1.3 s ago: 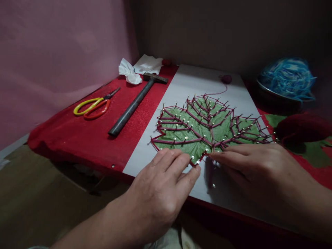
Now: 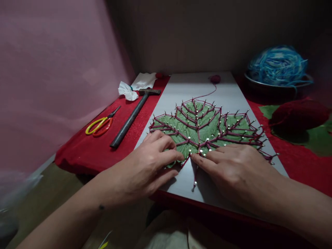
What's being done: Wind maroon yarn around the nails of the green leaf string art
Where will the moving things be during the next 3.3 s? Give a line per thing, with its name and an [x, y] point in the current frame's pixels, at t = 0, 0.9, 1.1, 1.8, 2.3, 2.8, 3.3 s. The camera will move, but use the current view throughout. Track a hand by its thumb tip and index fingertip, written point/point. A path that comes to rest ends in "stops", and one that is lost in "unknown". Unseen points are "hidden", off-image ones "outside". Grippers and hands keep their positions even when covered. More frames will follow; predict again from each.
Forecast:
maroon yarn strand: [187, 160] [198, 155] [202, 155] [204, 154] [203, 153] [201, 150] [199, 148]
left hand: [179, 169]/[184, 163] [192, 156]/[188, 158] [191, 154]/[189, 158] [188, 168]/[195, 156] [186, 173]/[195, 154] stops
right hand: [207, 167]/[198, 165] [213, 161]/[212, 170] [217, 159]/[214, 166] [216, 153]/[212, 159] [214, 151]/[210, 155] [210, 148]/[207, 152] [206, 145]/[205, 150]

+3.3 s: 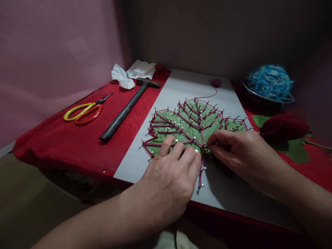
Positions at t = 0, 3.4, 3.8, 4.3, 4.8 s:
right hand: [212, 146]/[209, 151] [208, 147]/[210, 155] [209, 146]/[209, 153] [210, 145]/[209, 153] [217, 143]/[214, 146]

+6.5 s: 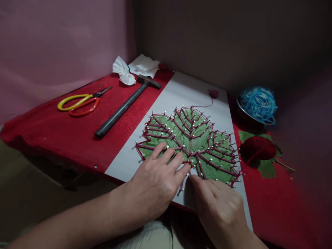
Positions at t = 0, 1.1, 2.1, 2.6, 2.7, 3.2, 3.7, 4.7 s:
maroon yarn strand: [189, 170] [200, 167] [198, 168] [197, 168] [196, 168] [192, 167] [194, 168] [189, 165]
left hand: [180, 178]/[190, 165] [196, 171]/[190, 178] [193, 165]/[189, 179] [192, 166]/[188, 179] [192, 166]/[188, 180] [189, 166]/[187, 180] stops
right hand: [200, 183]/[192, 179] [208, 181]/[204, 175] [210, 178]/[199, 172] [209, 176]/[197, 173] [208, 174]/[197, 173] [203, 171]/[194, 173] [204, 174]/[196, 176] [195, 168]/[193, 178]

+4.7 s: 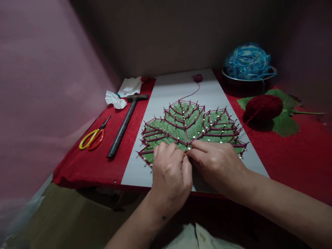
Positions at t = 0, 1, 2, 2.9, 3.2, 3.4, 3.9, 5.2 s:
maroon yarn strand: [186, 154] [188, 153] [195, 151] [199, 141] [199, 143] [197, 143] [198, 143] [203, 156]
left hand: [183, 154]/[185, 168] [186, 156]/[186, 162] [185, 150]/[184, 156] [185, 149]/[186, 152] [185, 151]/[187, 150] [187, 150]/[187, 151] [187, 150]/[186, 153] [187, 151]/[192, 153]
right hand: [192, 155]/[194, 164] [194, 154]/[193, 161] [192, 154]/[193, 159] [197, 147]/[198, 154] [195, 145]/[199, 152] [197, 145]/[200, 151] [201, 145]/[203, 152] unknown

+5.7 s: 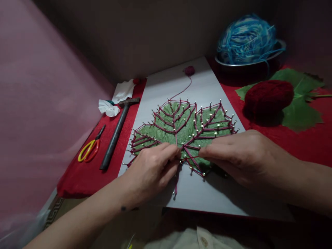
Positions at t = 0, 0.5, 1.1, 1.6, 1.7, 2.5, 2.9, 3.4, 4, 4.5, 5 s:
dark red yarn ball: [269, 98] [269, 98] [269, 98] [269, 98] [269, 98] [264, 96] [270, 82] [268, 95] stops
maroon yarn strand: [192, 163] [192, 164] [184, 160] [189, 157] [190, 157] [252, 128] [252, 128] [252, 128] [261, 126] [258, 127] [253, 122]
left hand: [175, 160]/[177, 166] [174, 161]/[177, 165] [168, 168]/[178, 162] [173, 179]/[179, 164] [172, 181]/[178, 170] [126, 172]/[130, 157] [126, 173]/[125, 157] [122, 172]/[123, 159] [116, 169]/[119, 163] [115, 171]/[119, 165] [116, 173]/[120, 165]
right hand: [212, 155]/[205, 162] [215, 153]/[212, 164] [195, 169]/[186, 168] [184, 182]/[185, 170] [184, 184]/[185, 169] [253, 112]/[234, 94] [261, 94]/[251, 76] [281, 108]/[263, 88] [279, 112]/[260, 108] [274, 114]/[255, 111] [270, 115]/[254, 115]

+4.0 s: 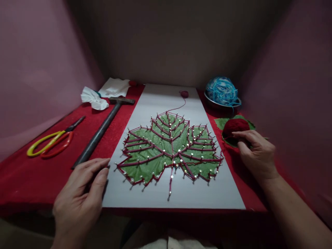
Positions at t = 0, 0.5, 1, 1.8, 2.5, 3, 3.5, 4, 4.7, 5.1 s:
maroon yarn strand: [231, 146] [229, 147] [227, 143] [228, 146] [227, 147] [226, 161] [193, 186] [195, 187] [187, 169] [177, 191]
right hand: [240, 140]/[231, 135] [237, 140]/[228, 136] [235, 140]/[227, 138] [239, 137]/[232, 127] [234, 144]/[232, 145] [249, 165]/[239, 151] [226, 210]/[202, 210] [222, 214]/[200, 194] [201, 177]/[190, 175] [195, 212]/[185, 221]

